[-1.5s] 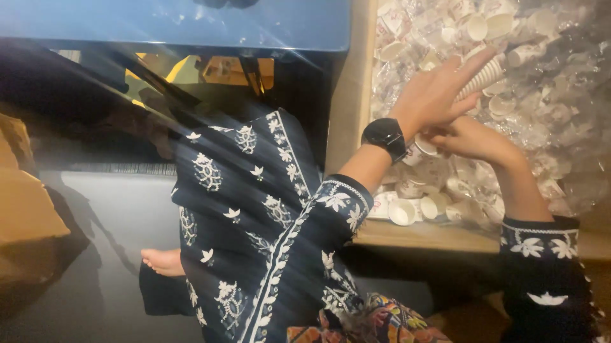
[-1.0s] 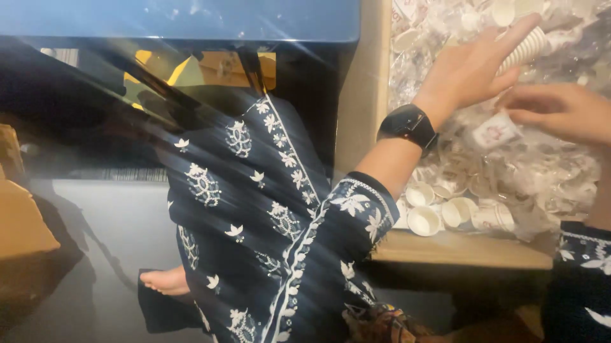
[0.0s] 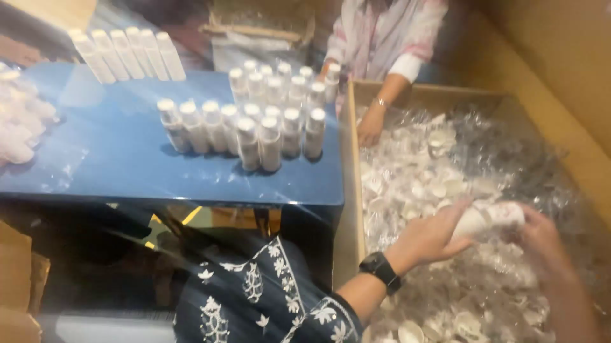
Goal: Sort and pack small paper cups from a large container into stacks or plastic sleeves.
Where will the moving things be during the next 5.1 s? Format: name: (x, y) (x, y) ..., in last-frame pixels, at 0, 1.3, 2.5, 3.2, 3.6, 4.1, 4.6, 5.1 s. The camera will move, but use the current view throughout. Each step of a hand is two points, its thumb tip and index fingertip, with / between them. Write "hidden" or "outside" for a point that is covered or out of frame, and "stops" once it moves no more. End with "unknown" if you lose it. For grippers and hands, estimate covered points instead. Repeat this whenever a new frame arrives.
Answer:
tall stack of paper cups: (470, 223) (453, 206) (445, 175) (443, 171) (439, 163) (441, 164) stops
small printed paper cup: hidden hidden hidden hidden hidden hidden (402, 275) (476, 183)
left hand: (476, 239)/(476, 193) (458, 219)/(466, 188) (451, 188)/(444, 153) (450, 185)/(445, 150) (446, 177)/(436, 144) (448, 178)/(441, 142) stops
right hand: (507, 217)/(501, 204) (462, 209)/(451, 191) (401, 274)/(403, 266) (435, 224)/(433, 220) (401, 270)/(386, 259) (390, 270)/(380, 266) (404, 277)/(373, 252) (478, 188)/(479, 197)

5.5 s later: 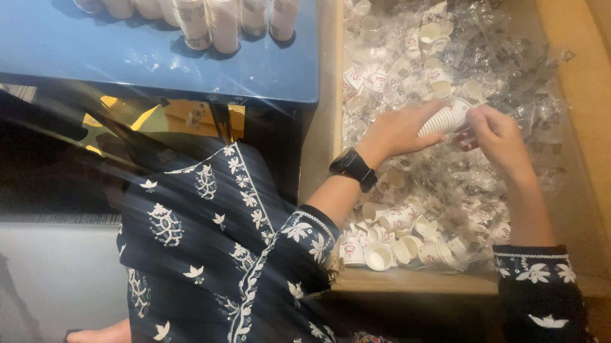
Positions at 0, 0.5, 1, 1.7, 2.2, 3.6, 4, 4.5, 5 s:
tall stack of paper cups: (438, 121) (433, 121) (421, 93) (426, 99) (436, 112) (440, 127) (443, 95) (281, 31) (247, 51)
left hand: (442, 137)/(446, 100) (440, 137)/(453, 92) (430, 90)/(425, 64) (433, 98)/(432, 74) (450, 120)/(449, 84) (431, 139)/(445, 105) (442, 134)/(438, 109) (291, 62)/(270, 46) (258, 84)/(235, 68)
right hand: (473, 113)/(461, 120) (459, 112)/(436, 126) (404, 189)/(397, 178) (384, 186)/(383, 182) (500, 95)/(486, 104) (445, 121)/(433, 120) (437, 124)/(424, 132) (417, 138)/(401, 148) (386, 165)/(383, 161)

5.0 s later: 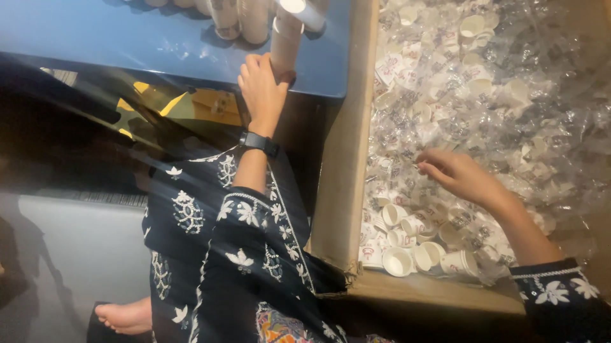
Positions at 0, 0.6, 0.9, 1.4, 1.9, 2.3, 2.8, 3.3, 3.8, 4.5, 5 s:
tall stack of paper cups: (286, 40) (301, 43) stops
clear printed plastic sleeve: hidden hidden (472, 103) (464, 111) (451, 95) (442, 94) (449, 201) (295, 109) (289, 75) (301, 96) (323, 30)
left hand: (294, 75)/(272, 57) (326, 126)/(314, 94) (383, 154)/(389, 131) (425, 160)/(448, 170) (382, 109)/(407, 99) (377, 117)/(383, 112) (395, 138)/(411, 115) (301, 89)/(318, 84) (271, 62)/(296, 65) (294, 48)/(303, 63) (295, 35)/(292, 38)
right hand: (421, 168)/(417, 163) (436, 163)/(426, 142) (468, 146)/(462, 108) (469, 154)/(482, 121) (436, 183)/(435, 149) (427, 198)/(410, 171) (415, 162)/(392, 151) (341, 110)/(318, 122) (304, 94)/(293, 90) (327, 76)/(320, 75) (328, 47)/(325, 38)

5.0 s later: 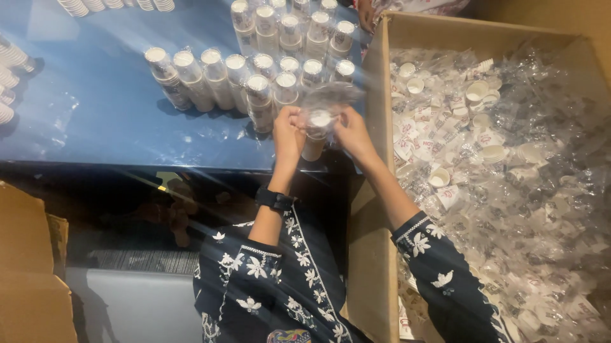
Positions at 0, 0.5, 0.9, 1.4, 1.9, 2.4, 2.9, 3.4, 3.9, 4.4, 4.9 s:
tall stack of paper cups: (316, 135) (316, 135) (313, 130) (306, 133) (267, 202) (225, 184) (273, 191) (291, 134) (302, 128) (296, 140) (222, 134)
clear printed plastic sleeve: (327, 105) (310, 108) (312, 122) (302, 130) (264, 209) (232, 183) (275, 190) (291, 131) (302, 128) (293, 141) (222, 132)
left hand: (304, 112)/(302, 114) (288, 122)/(288, 121) (298, 131)/(297, 131) (294, 140)/(291, 139) (261, 148)/(261, 145) (224, 184)/(203, 161) (294, 197)/(290, 166) (282, 123)/(289, 112) (309, 135)/(301, 131) (279, 180)/(267, 167) (239, 125)/(204, 126)
right hand: (333, 118)/(330, 111) (323, 118)/(321, 121) (324, 132)/(324, 135) (321, 130)/(324, 130) (297, 142)/(296, 144) (283, 161)/(278, 151) (288, 186)/(284, 172) (296, 164)/(292, 137) (310, 144)/(311, 122) (304, 136)/(309, 134) (283, 194)/(279, 181)

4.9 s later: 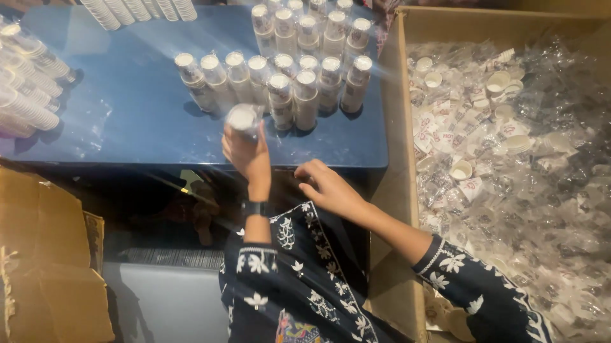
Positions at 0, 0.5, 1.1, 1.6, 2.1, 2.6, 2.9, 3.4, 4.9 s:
tall stack of paper cups: (243, 129) (255, 94) (245, 96) stops
clear printed plastic sleeve: (243, 127) (255, 92) (245, 96) stops
left hand: (261, 121)/(229, 122) (265, 122)/(242, 110) (325, 211)/(328, 202) (497, 185)/(503, 179) (460, 177)/(459, 179) (474, 185)/(478, 179) (460, 202)/(477, 182) (470, 182)/(477, 177) (512, 167)/(502, 140)
right hand: (301, 188)/(298, 175) (302, 200)/(301, 197) (433, 189)/(428, 181) (488, 216)/(483, 209) (501, 222)/(496, 220) (463, 230)/(457, 222) (439, 220)/(434, 207) (445, 224)/(439, 221) (468, 219)/(454, 210)

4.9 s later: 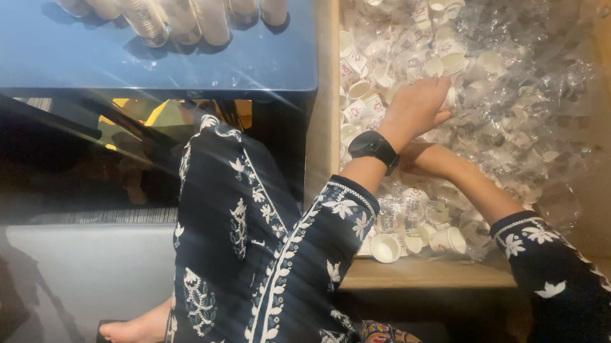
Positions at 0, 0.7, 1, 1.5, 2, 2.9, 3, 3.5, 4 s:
short stack of paper cups: (449, 96) (445, 99) (444, 96) (448, 96) (449, 102) (430, 78) (431, 85) (451, 98) (452, 97)
small printed paper cup: hidden hidden hidden hidden (469, 142) (468, 100) (463, 101) (467, 95) hidden
left hand: (449, 112)/(443, 85) (453, 116)/(440, 89) (451, 113)/(439, 89) (454, 112)/(445, 87) (456, 114)/(446, 94) (436, 87)/(412, 78) (439, 103)/(425, 85) (446, 120)/(441, 89) (447, 123)/(470, 67)
right hand: (407, 168)/(394, 160) (400, 179)/(391, 172) (405, 180)/(387, 162) (407, 165)/(396, 157) (477, 132)/(473, 124) (490, 92)/(500, 82) (484, 95)/(494, 84) (443, 122)/(441, 100) (434, 128)/(430, 114)

